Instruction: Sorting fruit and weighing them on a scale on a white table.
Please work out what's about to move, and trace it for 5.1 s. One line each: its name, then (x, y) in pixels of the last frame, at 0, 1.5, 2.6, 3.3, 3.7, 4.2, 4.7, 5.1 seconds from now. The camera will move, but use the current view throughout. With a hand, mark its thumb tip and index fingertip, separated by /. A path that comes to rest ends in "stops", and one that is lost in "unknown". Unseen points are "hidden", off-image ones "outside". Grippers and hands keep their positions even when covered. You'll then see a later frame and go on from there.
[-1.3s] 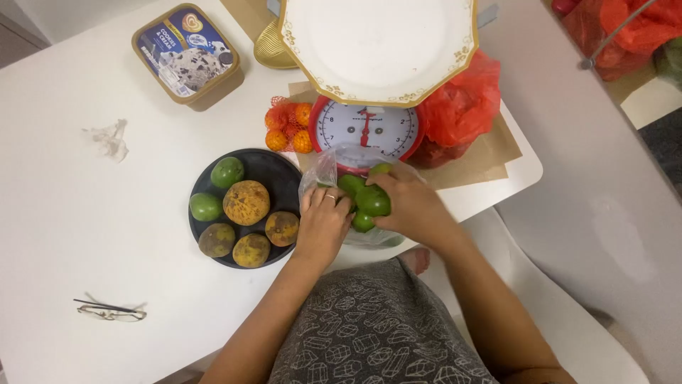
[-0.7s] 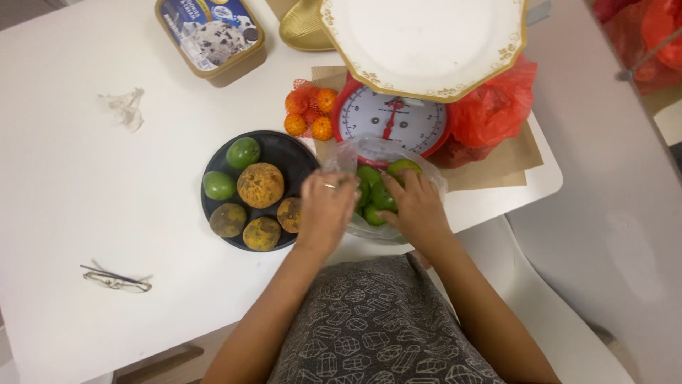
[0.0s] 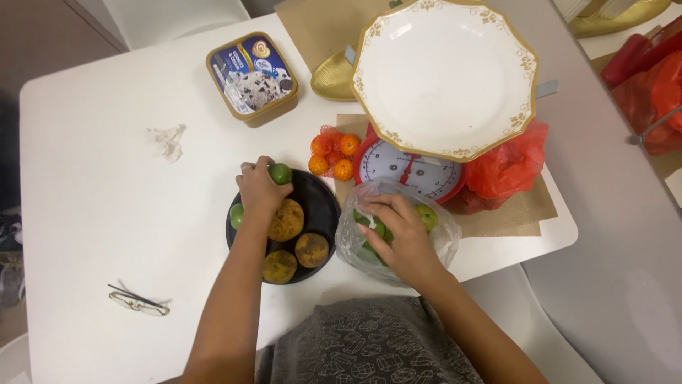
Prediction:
dark green mango: (277, 174) (444, 77) (443, 141) (392, 218) stops
green mango: (237, 215) (237, 215) (237, 215) (237, 215) (239, 225) (249, 185) (442, 93) (449, 93)
clear plastic bag of fruit: (396, 230) (399, 238) (399, 238) (384, 240) (393, 241) (394, 246) (404, 246) (404, 246)
left hand: (290, 193)/(271, 168) (401, 100)/(401, 68) (371, 215)/(362, 200) (364, 235)/(359, 211) (249, 243)/(232, 212) (275, 192)/(238, 165) (440, 124)/(447, 65) (449, 107)/(439, 48)
right hand: (361, 228)/(364, 206) (455, 60)/(474, 40) (430, 173)/(442, 117) (399, 223)/(403, 207) (344, 253)/(341, 239) (345, 246)/(340, 231) (377, 236)/(378, 225) (495, 76)/(498, 51)

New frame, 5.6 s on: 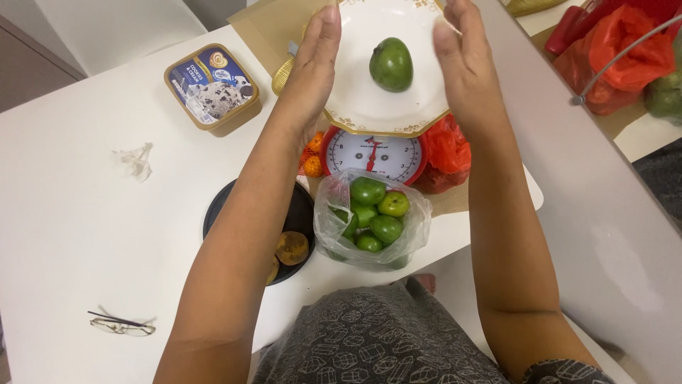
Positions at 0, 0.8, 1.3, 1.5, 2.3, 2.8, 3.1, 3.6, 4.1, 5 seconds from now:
green mango: (391, 65) (364, 224) (333, 205) (329, 205) (342, 188) stops
large orange speckled fruit: (247, 223) (247, 223) (247, 223) (247, 223) (242, 227) (269, 101) (382, 18) (387, 25) (386, 31) (393, 23)
clear plastic bag of fruit: (372, 220) (357, 227) (362, 223) stops
left hand: (332, 24)/(332, 6) (326, 234)/(324, 221) (304, 195)/(296, 183) (306, 199)/(305, 189) (237, 223)/(228, 225) (249, 128)/(226, 82) (359, 5)/outside (372, 2)/(371, 15) (368, 12)/(356, 18) outside
right hand: (448, 24)/outside (358, 249)/(348, 201) (332, 220)/(324, 189) (331, 214)/(325, 195) (252, 249)/(233, 206) (272, 145)/(279, 52) (363, 65)/outside (376, 69)/outside (371, 79)/outside (374, 61)/outside

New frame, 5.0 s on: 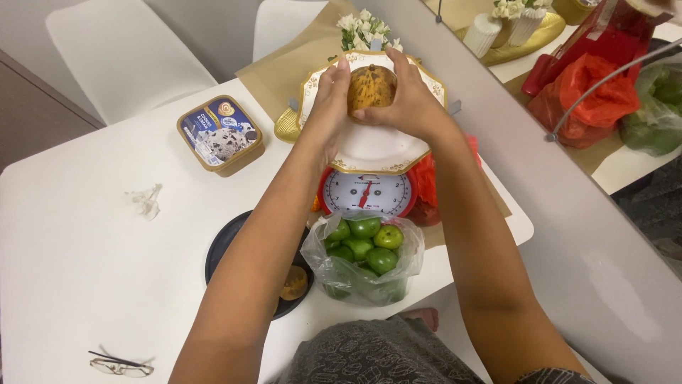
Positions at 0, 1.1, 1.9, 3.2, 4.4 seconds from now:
large orange speckled fruit: (371, 90) (398, 227) (337, 246) stops
orange-brown mottled fruit: (293, 283) (293, 283) (293, 283) (293, 283) (362, 88)
clear plastic bag of fruit: (362, 258) (356, 244) (358, 253) (355, 241) (352, 238)
left hand: (339, 60)/(342, 62) (347, 259)/(339, 236) (313, 229)/(314, 219) (288, 222)/(292, 212) (352, 98)/(325, 60)
right hand: (357, 119)/(390, 47) (392, 264)/(406, 191) (373, 262)/(388, 225) (399, 216)/(432, 189) (351, 99)/(367, 64)

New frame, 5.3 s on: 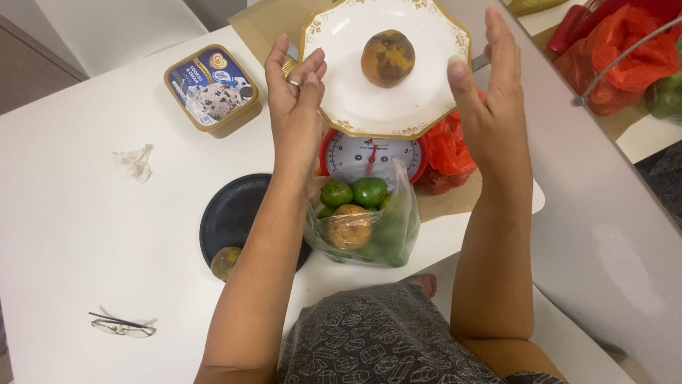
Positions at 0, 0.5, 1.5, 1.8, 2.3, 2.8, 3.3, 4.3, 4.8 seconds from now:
orange-brown mottled fruit: (388, 59) (382, 63) (371, 206) (374, 211) (384, 212) stops
yellow mottled fruit: (254, 270) (254, 270) (254, 270) (254, 270) (254, 270) (249, 283) (341, 97) (392, 61) (392, 61)
clear plastic bag of fruit: (363, 219) (363, 219) (352, 221) (350, 223) (365, 225) stops
left hand: (312, 81)/(285, 37) (318, 79)/(291, 37) (359, 263)/(364, 259) (365, 263)/(367, 260) (248, 254)/(239, 240) (245, 286)/(238, 283) (311, 147)/(291, 104) (341, 51)/(346, 47) (339, 46)/(344, 43)
right hand: (453, 67)/(490, 15) (371, 86)/(408, 10) (369, 231)/(368, 187) (375, 235)/(366, 191) (305, 261)/(292, 232) (264, 302)/(244, 264) (329, 137)/(353, 66) (381, 101)/(410, 22) (396, 96)/(440, 15)

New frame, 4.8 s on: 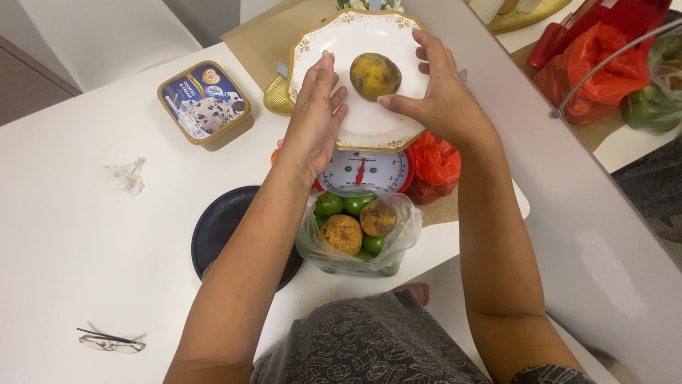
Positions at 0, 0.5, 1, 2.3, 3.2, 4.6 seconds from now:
yellow mottled fruit: (375, 77) (369, 63) (338, 224) (310, 215) (309, 221) (309, 221)
left hand: (324, 61)/(330, 59) (348, 47)/(359, 43) (307, 218)/(293, 193) (295, 202)/(303, 187) (295, 227)/(296, 217) (306, 205)/(311, 193)
right hand: (380, 107)/(417, 33) (365, 92)/(365, 38) (336, 249)/(338, 204) (298, 236)/(305, 195) (335, 220)/(338, 207) (427, 195)/(427, 184)

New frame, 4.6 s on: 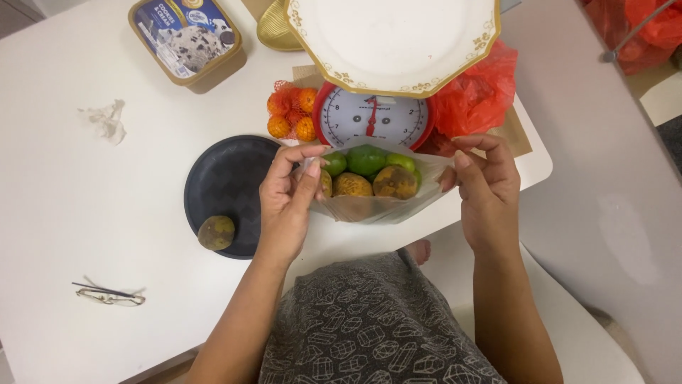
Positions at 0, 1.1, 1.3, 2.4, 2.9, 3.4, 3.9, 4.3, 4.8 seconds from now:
dark olive-brown fruit: (216, 233) (224, 232) (228, 227) outside outside outside outside (355, 176) (355, 167)
clear plastic bag of fruit: (378, 183) (355, 191) (359, 190) (369, 184) (369, 184) (369, 184) (369, 184) (366, 186) (363, 190)
left hand: (317, 165)/(324, 151) (240, 244)/(213, 219) (241, 247)/(218, 217) (399, 34)/outside outside outside outside (321, 150)/(287, 117) (317, 162)/(303, 134)
right hand: (460, 157)/(460, 143) (384, 188)/(422, 162) (297, 219)/(292, 199) outside outside outside (376, 37)/outside (347, 202)/(351, 154) (360, 180)/(370, 151)

